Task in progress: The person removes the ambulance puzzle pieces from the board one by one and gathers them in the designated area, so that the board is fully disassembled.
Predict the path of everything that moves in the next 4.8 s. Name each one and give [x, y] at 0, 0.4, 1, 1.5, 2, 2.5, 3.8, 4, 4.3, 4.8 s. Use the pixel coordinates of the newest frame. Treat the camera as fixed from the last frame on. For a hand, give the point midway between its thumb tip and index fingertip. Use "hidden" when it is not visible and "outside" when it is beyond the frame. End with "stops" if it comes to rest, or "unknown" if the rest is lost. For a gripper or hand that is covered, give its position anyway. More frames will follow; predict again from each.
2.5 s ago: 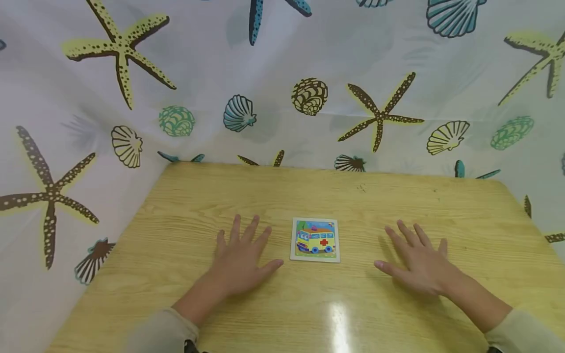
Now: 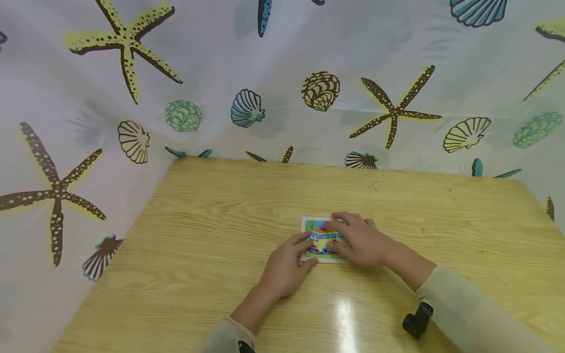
green corner puzzle piece: [312, 226] [312, 226] [312, 226] [312, 225] [312, 224] [314, 225] [347, 219] [353, 219] [358, 222] [357, 225]
right hand: [306, 229] [300, 227] [293, 223] [291, 223] [291, 223] [293, 219] [325, 214] [331, 213] [337, 216] [337, 220]

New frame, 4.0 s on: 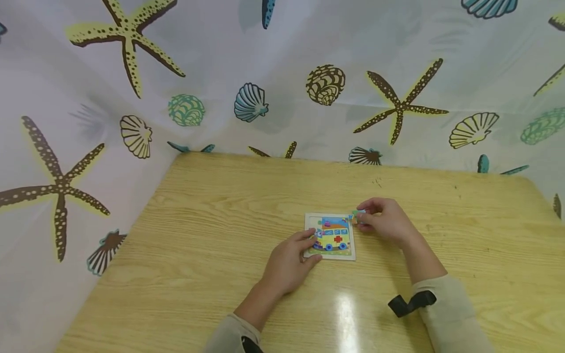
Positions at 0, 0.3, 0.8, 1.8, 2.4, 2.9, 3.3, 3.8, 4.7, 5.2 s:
blue puzzle piece with purple siren: [329, 223] [329, 223] [329, 223] [329, 223] [329, 223] [329, 223] [331, 222] [334, 220] [352, 216] [364, 217]
right hand: [335, 210] [341, 212] [340, 216] [332, 215] [312, 217] [304, 221] [304, 221] [307, 216] [328, 209] [341, 212]

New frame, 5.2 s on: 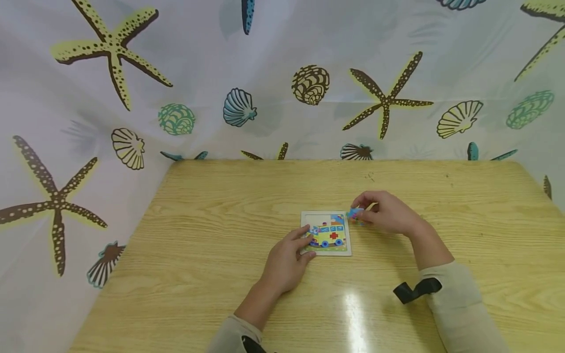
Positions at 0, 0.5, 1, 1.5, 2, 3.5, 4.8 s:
blue puzzle piece with purple siren: [356, 212] [372, 214] [379, 217] [381, 219] [379, 219] hidden hidden
right hand: [334, 208] [347, 208] [355, 212] [358, 213] [353, 212] [313, 221] [324, 213]

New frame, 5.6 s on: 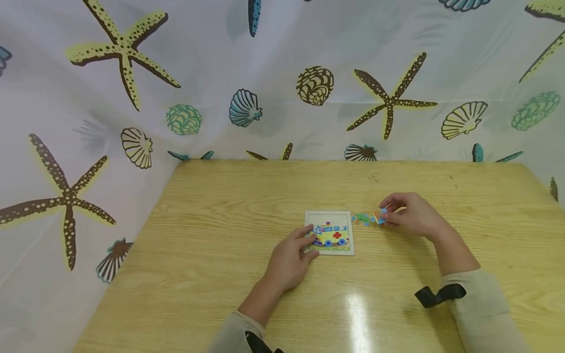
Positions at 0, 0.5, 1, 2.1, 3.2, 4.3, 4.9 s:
blue and orange corner puzzle piece: [380, 216] [397, 214] [409, 218] [413, 223] hidden [415, 223] [415, 223]
right hand: [356, 209] [371, 206] [380, 212] [380, 212] [339, 216] [301, 224] [302, 225]

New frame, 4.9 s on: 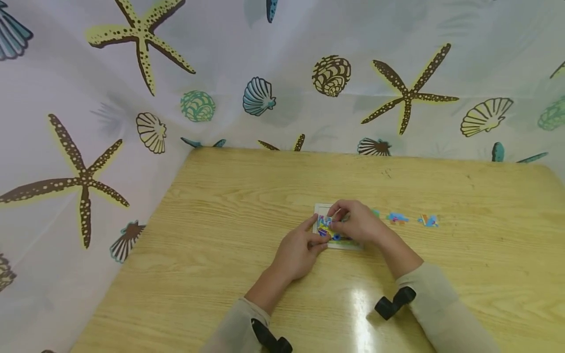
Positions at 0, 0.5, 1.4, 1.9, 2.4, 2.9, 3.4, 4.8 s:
ambulance windshield puzzle piece: [325, 223] [335, 218] [367, 220] [371, 229] [370, 230] [368, 229] [368, 230] hidden
right hand: [311, 218] [319, 211] [345, 215] [346, 222] [345, 224] [346, 224] [347, 224] [317, 221]

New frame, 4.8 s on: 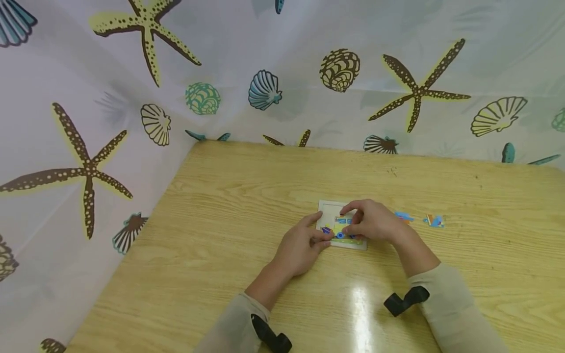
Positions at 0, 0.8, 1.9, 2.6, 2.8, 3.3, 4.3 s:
yellow puzzle piece with blue window: [343, 224] [350, 220] [380, 224] [397, 229] [398, 232] stops
right hand: [321, 218] [331, 215] [358, 216] [372, 222] [373, 224] [374, 228] [365, 220]

